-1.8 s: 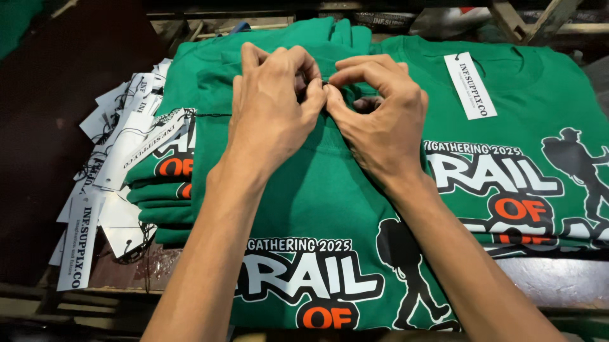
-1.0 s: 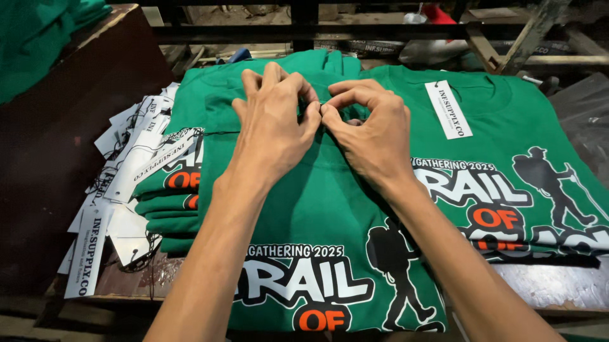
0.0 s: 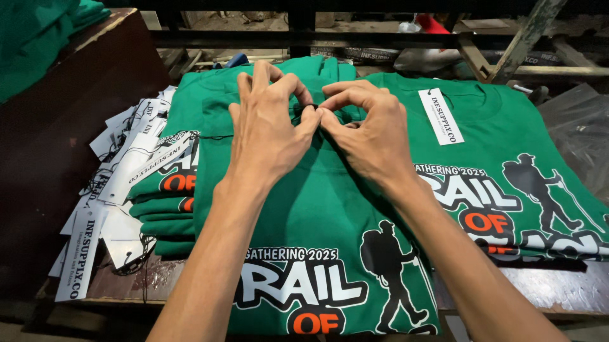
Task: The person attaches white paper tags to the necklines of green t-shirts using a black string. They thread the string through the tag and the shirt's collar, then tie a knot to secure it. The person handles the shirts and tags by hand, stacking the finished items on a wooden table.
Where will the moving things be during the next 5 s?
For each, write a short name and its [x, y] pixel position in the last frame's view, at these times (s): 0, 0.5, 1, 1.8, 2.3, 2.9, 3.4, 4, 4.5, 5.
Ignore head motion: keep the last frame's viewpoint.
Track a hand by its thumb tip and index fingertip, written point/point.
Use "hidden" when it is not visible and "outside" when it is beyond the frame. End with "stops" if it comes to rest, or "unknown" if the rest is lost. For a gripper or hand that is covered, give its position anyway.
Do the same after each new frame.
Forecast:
white paper tag with black string: [162, 157] [161, 158] [160, 158] [159, 159] [173, 155] [206, 153] [231, 184] [257, 159] [289, 132] [291, 142]
left hand: [315, 108]/[304, 113] [312, 111]/[308, 111] [312, 112]/[308, 111] [315, 125]/[312, 127] [315, 127]/[310, 115] [315, 126]/[310, 114] [277, 111]/[262, 93] [241, 125]/[246, 118] [241, 125]/[245, 118] [226, 113]/[201, 110]
right hand: [323, 111]/[318, 114] [328, 113]/[326, 118] [325, 113]/[323, 114] [327, 117]/[323, 119] [350, 110]/[347, 116] [371, 112]/[369, 118] [378, 118]/[375, 123] [408, 119]/[409, 119] [444, 126]/[440, 126] [379, 124]/[382, 111]

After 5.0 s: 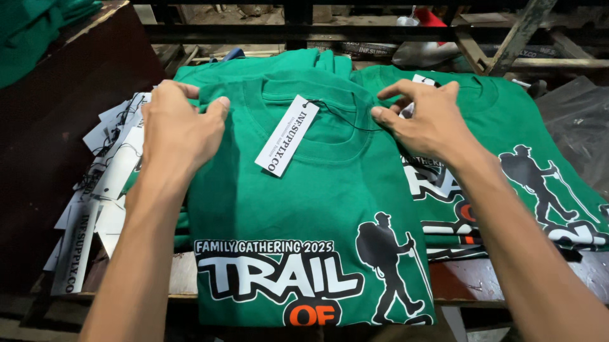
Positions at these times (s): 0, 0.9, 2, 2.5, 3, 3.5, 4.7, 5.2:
green printed t-shirt: [306, 205] [305, 193] [307, 193] [306, 198] [340, 175] [472, 155] [462, 151] [464, 148]
white paper tag with black string: [286, 135] [286, 121] [287, 126] [289, 133] [320, 107] [447, 89] [434, 95] [433, 94]
left hand: [220, 105]/[195, 102] [238, 96]/[205, 98] [237, 81]/[218, 58] [233, 88]/[216, 82] [258, 76]/[245, 63] [391, 78]/[371, 45] [381, 80]/[368, 72] [371, 78]/[356, 70]
right hand: [375, 116]/[378, 103] [360, 98]/[366, 105] [377, 113]/[414, 94] [378, 128]/[417, 99] [429, 102]/[421, 79] [565, 70]/[556, 55] [516, 65]/[524, 87] [510, 67]/[519, 69]

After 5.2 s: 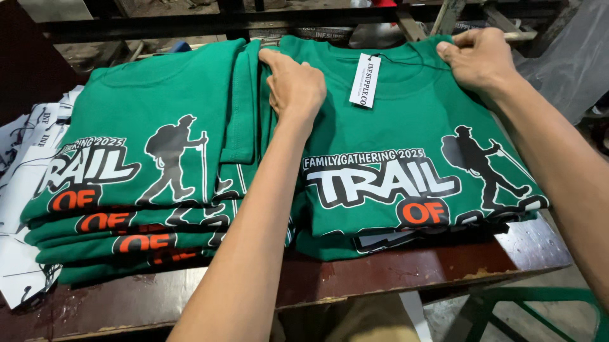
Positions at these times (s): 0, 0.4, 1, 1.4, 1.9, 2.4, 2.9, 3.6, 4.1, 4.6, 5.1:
green printed t-shirt: [402, 133] [401, 129] [403, 134] [401, 134] [400, 133] [394, 143] [390, 147] [395, 142] stops
white paper tag with black string: [365, 80] [366, 76] [370, 81] [368, 79] [370, 84] [370, 84] [370, 84] [374, 81] [378, 83] [375, 72] [372, 74]
left hand: [297, 68]/[280, 60] [297, 59]/[284, 58] [306, 88]/[302, 99] [311, 65]/[282, 59] [357, 80]/[317, 58] [387, 161]/[341, 117] [417, 244]/[366, 148] [404, 129]/[374, 108] [373, 112]/[390, 85] [377, 112]/[381, 94] [376, 95]/[381, 88]
right hand: [439, 46]/[449, 48] [436, 44]/[448, 48] [463, 75]/[489, 111] [450, 59]/[463, 91] [417, 82]/[427, 63] [401, 162]/[409, 120] [410, 149]/[439, 112] [456, 85]/[465, 90] [429, 81]/[434, 98] [398, 69]/[404, 70] [402, 46]/[403, 84]

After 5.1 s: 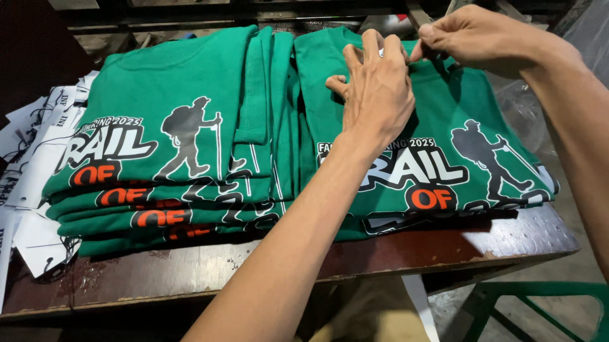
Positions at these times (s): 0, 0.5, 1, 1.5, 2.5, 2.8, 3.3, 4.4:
green printed t-shirt: [406, 124] [406, 124] [406, 124] [406, 124] [411, 125] [407, 130] [408, 128] [422, 154]
white paper tag with black string: [386, 54] [401, 70] [387, 69] [390, 90] stops
left hand: [389, 77]/[395, 70] [406, 90]/[405, 51] [394, 91]/[379, 78] [388, 88]/[342, 51] [382, 92]/[341, 57] [391, 136]/[351, 95] [402, 144]/[364, 101] [420, 162]/[372, 112]
right hand: [417, 28]/[416, 67] [414, 64]/[419, 60] [398, 63]/[405, 84] [393, 75]/[416, 50] [436, 62]/[444, 46] [445, 94]/[468, 66] [456, 107]/[488, 103] [459, 120]/[484, 84]

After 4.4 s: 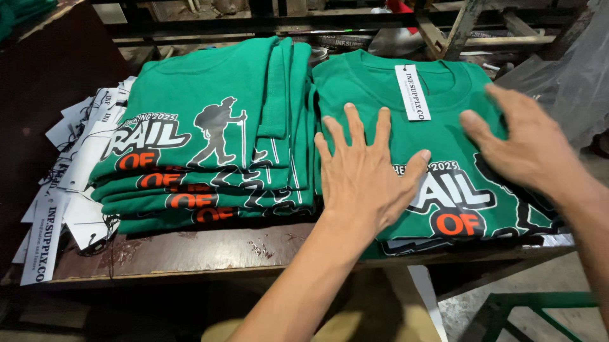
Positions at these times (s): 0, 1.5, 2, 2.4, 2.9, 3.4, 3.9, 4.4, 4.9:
green printed t-shirt: [426, 146] [425, 134] [421, 138] [414, 137] [413, 138] [413, 133] [406, 137] stops
left hand: [424, 151]/[381, 109] [451, 209]/[414, 140] [437, 147]/[389, 101] [415, 94]/[356, 63] [406, 91]/[349, 57] [417, 101]/[355, 58] [313, 72]/[302, 72] [122, 115]/[113, 121] [103, 127]/[101, 135]
right hand: [461, 116]/[485, 86] [492, 128]/[518, 105] [448, 128]/[473, 91] [418, 93]/[451, 70] [415, 88]/[445, 70] [413, 73]/[444, 55] [390, 72]/[397, 52] [256, 110]/[261, 118] [234, 119]/[245, 123]

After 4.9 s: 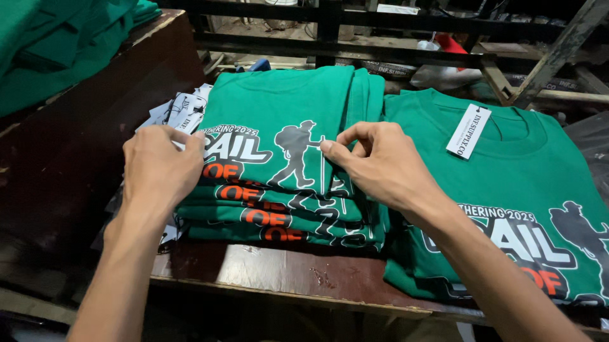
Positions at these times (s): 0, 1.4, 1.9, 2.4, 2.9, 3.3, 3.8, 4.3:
green printed t-shirt: [276, 128] [278, 119] [273, 119] [276, 123] [298, 140] [296, 143] [312, 154] [318, 194]
left hand: [197, 138]/[189, 144] [266, 171]/[253, 119] [208, 146]/[177, 147] [190, 142]/[166, 133] [215, 165]/[170, 153] [231, 126]/[200, 133] [234, 139]/[215, 140] [260, 180]/[210, 159]
right hand: [328, 152]/[333, 155] [328, 131]/[317, 142] [339, 96]/[349, 115] [322, 110]/[334, 120] [380, 134]/[381, 139] [355, 108]/[366, 132] [385, 124]/[393, 140] [397, 177]/[443, 181]

